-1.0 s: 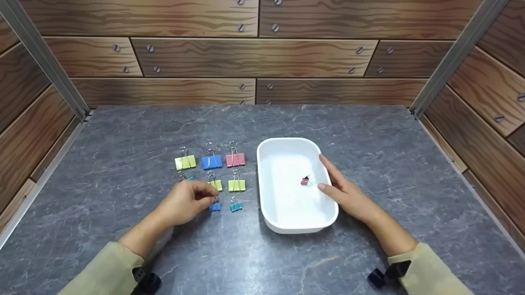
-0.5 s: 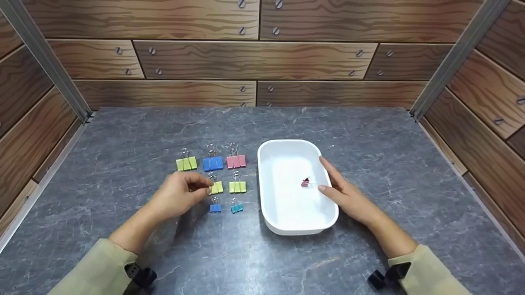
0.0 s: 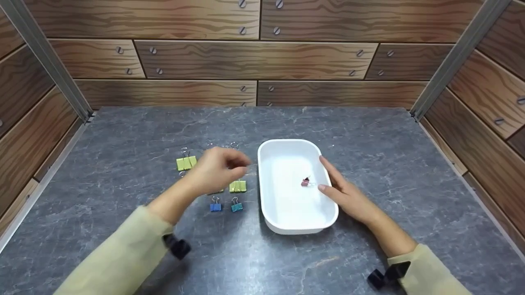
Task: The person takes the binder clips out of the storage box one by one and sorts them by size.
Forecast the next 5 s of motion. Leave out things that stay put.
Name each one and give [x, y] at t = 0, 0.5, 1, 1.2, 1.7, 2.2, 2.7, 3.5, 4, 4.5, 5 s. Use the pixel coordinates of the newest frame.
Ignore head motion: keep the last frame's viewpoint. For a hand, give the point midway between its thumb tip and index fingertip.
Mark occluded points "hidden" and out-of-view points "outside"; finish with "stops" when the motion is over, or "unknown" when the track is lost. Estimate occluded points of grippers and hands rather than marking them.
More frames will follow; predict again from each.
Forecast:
small pink binder clip: [305, 182] [305, 182] [305, 182] [306, 182] [308, 182] [307, 183] [305, 172] [275, 157] [233, 174] [206, 191] [196, 208]
left hand: [257, 172] [302, 173] [316, 180] [317, 184] [315, 188] [313, 190] [312, 179] [287, 166] [245, 183] [218, 198] [207, 209]

